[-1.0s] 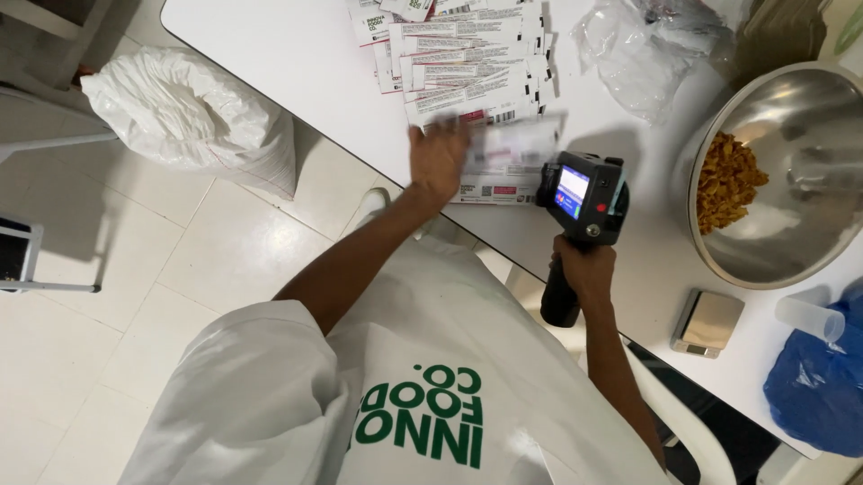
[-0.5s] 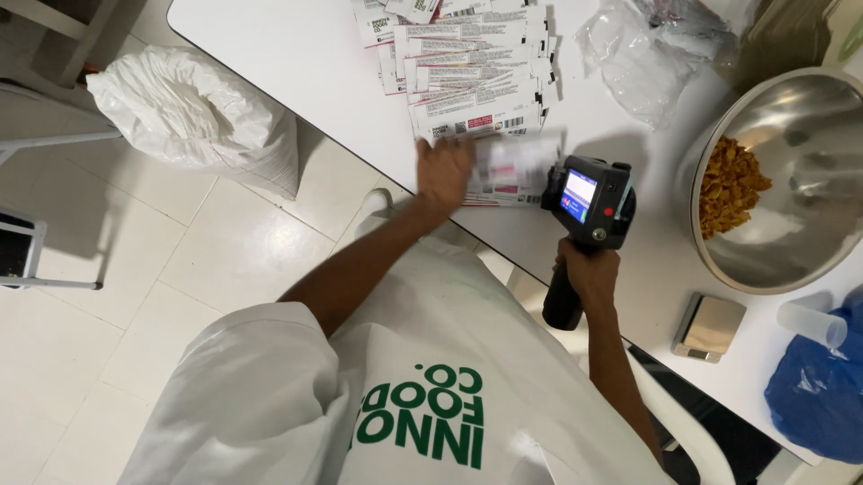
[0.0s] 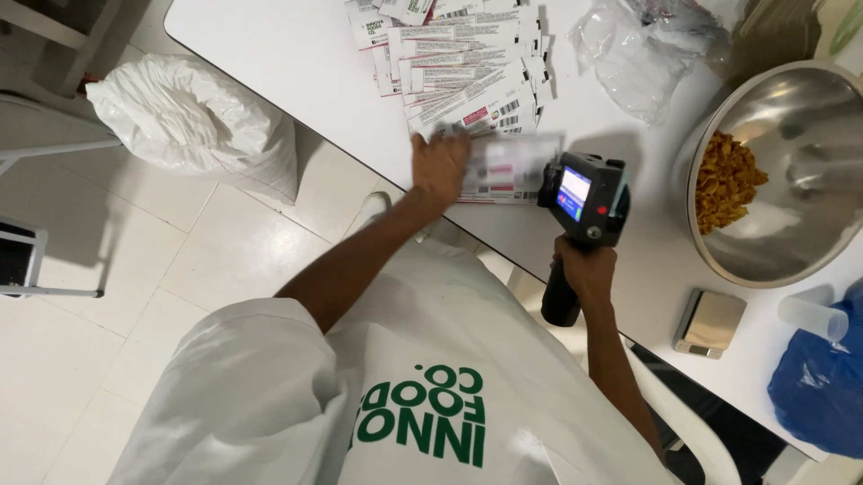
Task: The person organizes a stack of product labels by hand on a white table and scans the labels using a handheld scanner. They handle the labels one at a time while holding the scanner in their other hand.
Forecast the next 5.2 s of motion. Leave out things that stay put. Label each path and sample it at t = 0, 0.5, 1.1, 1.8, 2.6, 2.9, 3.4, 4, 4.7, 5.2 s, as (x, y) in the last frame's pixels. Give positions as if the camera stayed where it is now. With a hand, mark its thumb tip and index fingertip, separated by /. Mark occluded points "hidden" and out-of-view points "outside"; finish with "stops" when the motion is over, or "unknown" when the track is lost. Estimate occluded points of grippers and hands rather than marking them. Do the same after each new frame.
black handheld scanner with screen: (585, 202) (578, 199) (591, 201) (550, 197) (576, 197) (548, 194) (566, 191) (549, 187) (541, 185) (535, 182)
white printed product label: (500, 164) (472, 119) hidden hidden hidden hidden hidden hidden hidden hidden
white printed product label: hidden (496, 179) (475, 117) hidden hidden hidden hidden hidden hidden hidden
white printed product label: hidden hidden (495, 190) (472, 119) hidden hidden hidden hidden hidden hidden
white printed product label: hidden hidden hidden hidden (497, 182) (484, 111) hidden hidden hidden hidden
white printed product label: hidden hidden hidden hidden hidden (488, 181) (481, 122) hidden hidden hidden
white printed product label: hidden hidden hidden hidden hidden hidden hidden (492, 179) (478, 122) hidden
white printed product label: hidden hidden hidden hidden hidden hidden hidden hidden (489, 181) (472, 130)
left hand: (454, 170)/(462, 150) (464, 183)/(467, 165) (450, 166)/(456, 146) (468, 188)/(465, 150) (458, 184)/(464, 169) (469, 174)/(467, 145) (458, 163)/(459, 133) (473, 179)/(476, 158) (473, 183)/(473, 166) (468, 164)/(471, 160)
right hand: (555, 247)/(557, 252) (553, 245)/(555, 253) (558, 246)/(562, 250) (527, 245)/(532, 253) (555, 245)/(561, 246) (528, 242)/(535, 248) (541, 239)/(546, 243) (532, 239)/(536, 242) (533, 232)/(539, 234) (528, 233)/(533, 234)

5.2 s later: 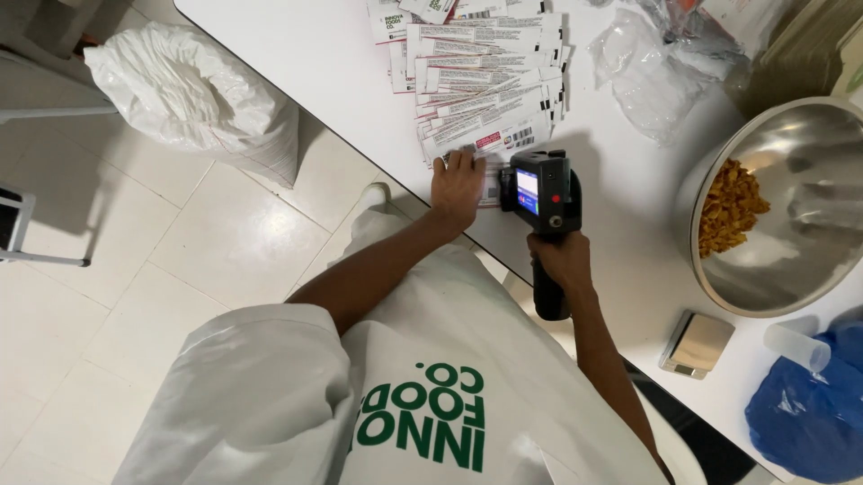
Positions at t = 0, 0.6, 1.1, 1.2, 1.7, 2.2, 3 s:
black handheld scanner with screen: (542, 194) (620, 221) (551, 212) (572, 214) (544, 216) (565, 215) (540, 208)
white printed product label: (492, 187) (515, 186) (491, 135) (491, 135) hidden hidden hidden
white printed product label: hidden hidden (496, 200) (504, 199) (487, 146) hidden hidden
white printed product label: hidden hidden hidden hidden (492, 203) (491, 136) hidden
left hand: (477, 169)/(480, 166) (477, 196)/(480, 188) (476, 180)/(484, 177) (472, 186)/(482, 183) (471, 194)/(476, 185) (475, 193)/(476, 166) (470, 195)/(474, 179)
right hand: (530, 245)/(535, 246) (572, 260)/(581, 256) (528, 259)/(537, 263) (549, 260)/(554, 263) (534, 265)/(537, 268) (543, 262)/(547, 266) (528, 256)/(534, 255)

